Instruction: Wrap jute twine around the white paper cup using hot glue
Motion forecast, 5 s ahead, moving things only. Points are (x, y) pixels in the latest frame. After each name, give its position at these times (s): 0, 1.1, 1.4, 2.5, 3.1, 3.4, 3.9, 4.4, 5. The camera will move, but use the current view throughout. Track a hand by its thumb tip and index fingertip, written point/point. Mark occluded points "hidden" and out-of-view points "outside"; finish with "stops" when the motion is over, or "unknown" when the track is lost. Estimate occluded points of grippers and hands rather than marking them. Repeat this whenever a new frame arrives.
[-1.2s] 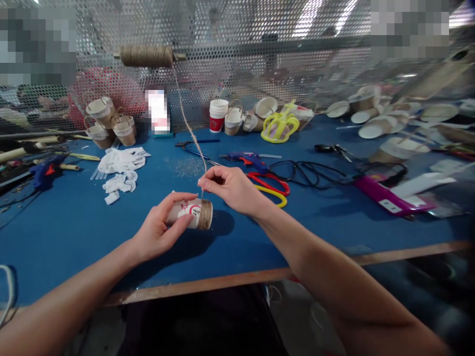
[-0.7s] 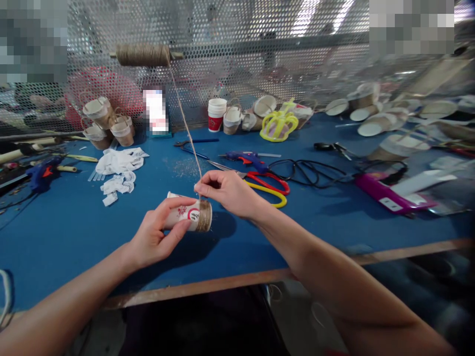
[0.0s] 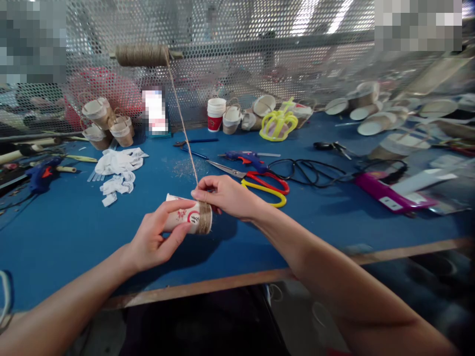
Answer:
white paper cup partly wrapped in twine: (190, 216) (183, 202) (182, 198) (186, 214) stops
jute twine strand: (185, 133) (176, 133) (176, 133) (176, 129) (164, 142) (161, 147) (173, 150) (170, 159) (171, 161)
spool of jute twine: (142, 55) (142, 55) (142, 55) (142, 55) (128, 36) (141, 62) stops
left hand: (185, 223)/(194, 205) (181, 211)/(183, 191) (184, 214)/(191, 195) (193, 219)/(195, 200) (188, 210)/(192, 196) (189, 209)/(189, 190) (189, 213)/(188, 189) (190, 211)/(187, 186) (191, 215)/(189, 188)
right hand: (191, 193)/(198, 199) (195, 175)/(203, 190) (196, 182)/(199, 179) (176, 115)/(177, 125) (196, 191)/(186, 199) (201, 185)/(190, 181) (184, 204)/(185, 203) (191, 198)/(196, 199) (191, 199)/(197, 201)

